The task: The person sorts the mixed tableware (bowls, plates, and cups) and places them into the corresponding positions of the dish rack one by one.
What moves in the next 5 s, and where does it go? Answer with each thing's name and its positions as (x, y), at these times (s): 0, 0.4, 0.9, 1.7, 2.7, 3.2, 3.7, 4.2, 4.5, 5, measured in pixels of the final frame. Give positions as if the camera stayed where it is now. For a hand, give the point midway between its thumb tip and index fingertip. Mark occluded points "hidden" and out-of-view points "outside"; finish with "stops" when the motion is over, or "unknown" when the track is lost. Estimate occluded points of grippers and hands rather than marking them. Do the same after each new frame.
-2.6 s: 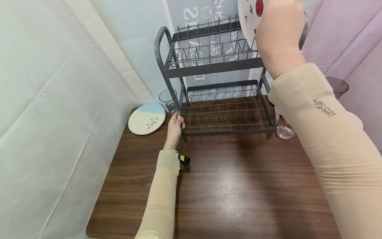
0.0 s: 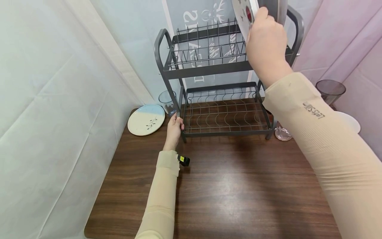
clear drinking glass: (282, 133) (282, 133) (282, 133) (282, 133) (282, 133) (282, 133) (290, 120) stops
right hand: (262, 16) (261, 21) (264, 29) (269, 46) (316, 88) (318, 109) (305, 122) (298, 126) (295, 127) (294, 127)

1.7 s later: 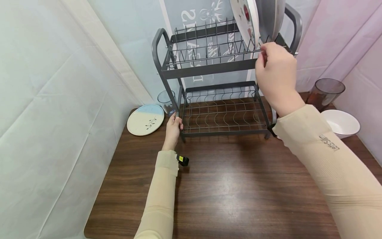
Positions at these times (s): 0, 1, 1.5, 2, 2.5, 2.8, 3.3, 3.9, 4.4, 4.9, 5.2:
clear drinking glass: (280, 132) (280, 132) (280, 132) (288, 121) (290, 120) (290, 119) (290, 119) (301, 120) (312, 111) (280, 100) (260, 98)
left hand: (178, 113) (179, 113) (178, 114) (178, 114) (178, 113) (178, 113) (178, 113) (177, 107) (178, 99) stops
right hand: (267, 45) (315, 87) (317, 108) (304, 121) (297, 125) (294, 126) (293, 126) (300, 128) (306, 118) (279, 109) (267, 107)

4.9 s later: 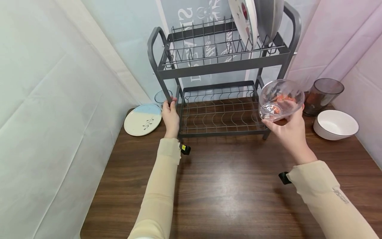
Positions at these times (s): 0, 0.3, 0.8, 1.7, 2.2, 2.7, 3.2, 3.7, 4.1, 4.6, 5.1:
clear drinking glass: (279, 102) (259, 99) (239, 99) (232, 94) stops
right hand: (278, 110) (265, 108) (253, 104) (248, 94) (248, 84) (242, 80) (239, 81) (237, 80) (235, 79) (236, 76) (236, 71)

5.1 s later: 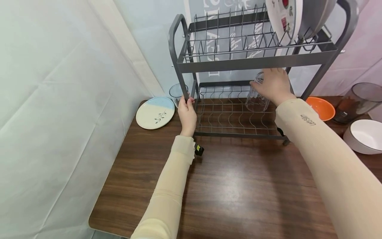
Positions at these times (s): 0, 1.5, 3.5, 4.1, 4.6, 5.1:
small orange bowl: (321, 109) (321, 109) hidden hidden (327, 105) (332, 113)
right hand: (263, 68) (299, 93) unknown

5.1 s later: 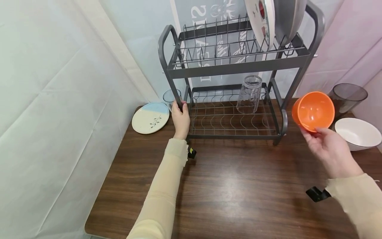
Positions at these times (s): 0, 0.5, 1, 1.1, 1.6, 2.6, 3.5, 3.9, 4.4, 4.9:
small orange bowl: (313, 112) (298, 121) (261, 128) (256, 130) (247, 135) (242, 135) (255, 120) (258, 118) (261, 117) (262, 116)
left hand: (186, 101) (188, 105) (231, 123) (237, 127) (244, 133) (245, 133) (262, 118) (265, 116) (268, 114) (268, 113)
right hand: (323, 121) (308, 129) (272, 137) (267, 139) (257, 144) (294, 115) (290, 114) stops

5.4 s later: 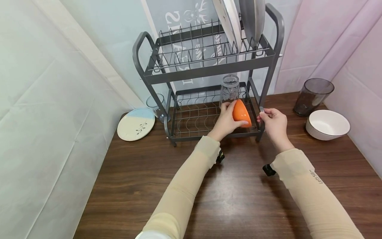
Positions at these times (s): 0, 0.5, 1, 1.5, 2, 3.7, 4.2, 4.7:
left hand: (246, 110) (245, 110) (245, 111) (233, 113) (201, 120) unknown

